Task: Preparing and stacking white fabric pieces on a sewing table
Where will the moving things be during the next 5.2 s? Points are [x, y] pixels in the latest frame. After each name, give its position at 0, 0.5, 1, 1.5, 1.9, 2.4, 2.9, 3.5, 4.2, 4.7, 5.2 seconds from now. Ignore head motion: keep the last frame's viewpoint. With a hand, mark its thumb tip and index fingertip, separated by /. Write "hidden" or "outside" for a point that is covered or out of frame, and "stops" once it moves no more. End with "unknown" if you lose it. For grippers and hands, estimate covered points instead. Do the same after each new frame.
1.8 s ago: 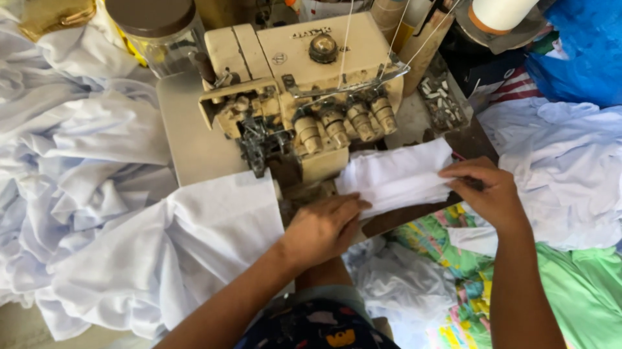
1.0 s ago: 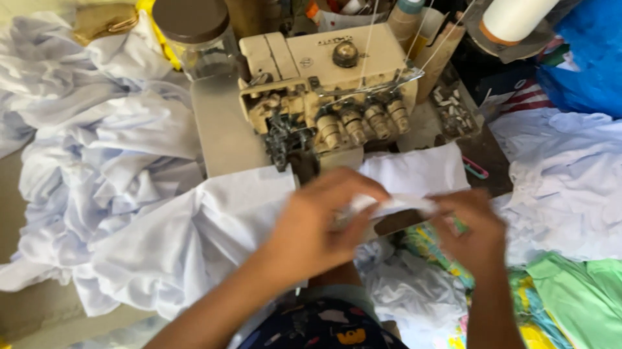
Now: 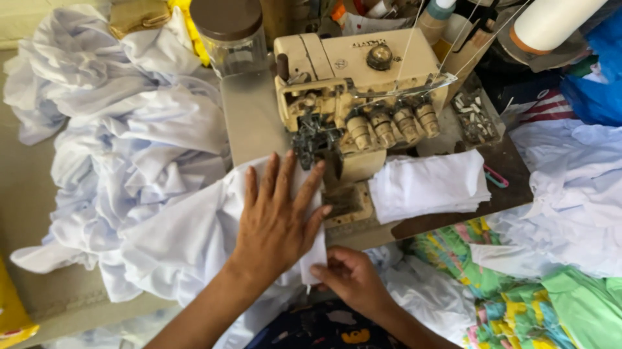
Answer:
white fabric garment piece: [209, 238] [231, 229] [228, 230] [232, 228] [219, 235] [225, 221] [235, 207] [221, 203] [233, 242] [231, 238] [221, 269]
white fabric strip: [313, 228] [309, 219] [307, 220] [308, 225] [307, 239] [313, 215] [311, 191] [269, 116] hidden hidden hidden
left hand: [329, 212]/[323, 165] [304, 286]/[322, 264] [300, 297]/[310, 286] [304, 313]/[322, 304] [294, 214]/[311, 198] [302, 219]/[319, 209] [309, 278]/[333, 236] [280, 165]/[291, 157] [319, 238]/[328, 207] [181, 262]/[172, 260] [121, 256]/[141, 247]
right hand: [313, 272]/[313, 265] [333, 285]/[334, 281] [319, 291]/[326, 278] [327, 303]/[318, 287] [324, 311]/[309, 309] [327, 276]/[313, 281] [328, 262]/[327, 263] [331, 203]/[327, 190] [346, 257]/[340, 256] [313, 258]/[308, 254] [189, 291]/[146, 226]

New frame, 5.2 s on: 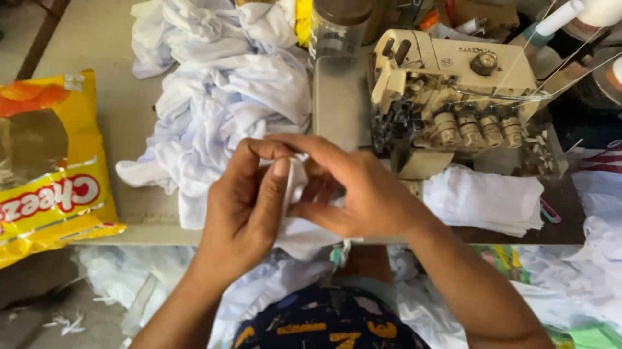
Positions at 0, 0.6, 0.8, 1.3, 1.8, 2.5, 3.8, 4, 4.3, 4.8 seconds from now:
white fabric garment piece: [296, 218] [298, 182] [295, 193] [299, 221] [309, 198] [309, 198] [309, 198] [309, 198] [309, 198] [287, 199]
white fabric strip: hidden hidden hidden [499, 189] [499, 189] [515, 188] [509, 195] [501, 200] [391, 195] [385, 207]
left hand: [273, 165]/[280, 165] [207, 135]/[206, 120] [265, 80]/[251, 91] [351, 169]/[356, 152] [414, 198]/[423, 189] [472, 205]/[496, 186] [468, 194]/[466, 191] [459, 189]/[469, 180] [384, 151]/[392, 131] [386, 173]/[392, 158]
right hand: [295, 217]/[282, 152] [390, 200]/[425, 195] [377, 234]/[395, 221] [336, 284]/[337, 285] [399, 259]/[396, 253] [479, 219]/[517, 194] [530, 208]/[534, 204] [502, 231]/[508, 227] [369, 253]/[379, 216] [349, 265]/[347, 259]

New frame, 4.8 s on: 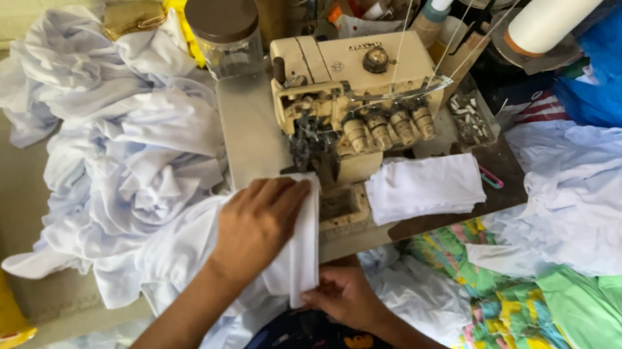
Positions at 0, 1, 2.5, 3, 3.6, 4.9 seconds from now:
white fabric garment piece: [209, 254] [230, 237] [231, 243] [240, 225] [238, 199] [319, 261]
white fabric strip: [305, 242] [297, 226] [316, 239] [321, 228] [290, 165] hidden
left hand: [303, 201]/[305, 183] [295, 292]/[313, 268] [296, 227]/[313, 206] [304, 245]/[328, 239] [285, 210]/[298, 207] [43, 289]/[41, 262]
right hand: [304, 295]/[303, 288] [324, 278]/[318, 272] [327, 315]/[316, 313] [336, 301]/[325, 301] [314, 207]/[308, 203] [330, 288]/[327, 253]

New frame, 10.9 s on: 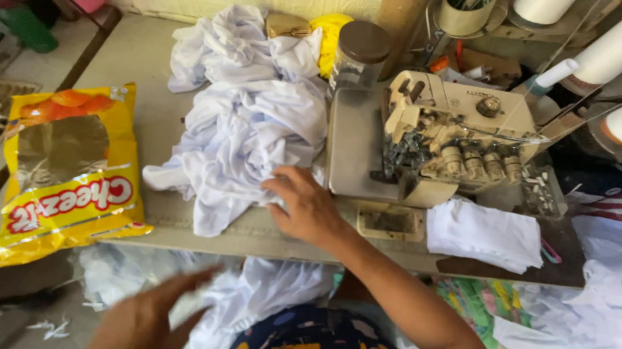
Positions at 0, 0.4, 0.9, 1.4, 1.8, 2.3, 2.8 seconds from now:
white fabric garment piece: [258, 174] [261, 181] [240, 185] [275, 182] [279, 192] [282, 178] [312, 173]
left hand: [212, 292]/[219, 249] [244, 185]/[233, 175] [192, 84]/[197, 98] [360, 231]/[353, 210] [340, 242]/[340, 239] [353, 230]/[354, 216] [229, 110]/[236, 98]
right hand: [270, 208]/[263, 190] [279, 166]/[281, 162] [335, 249]/[318, 211] [359, 252]/[362, 229] [357, 250]/[368, 222] [349, 229]/[348, 198] [409, 210]/[410, 208]

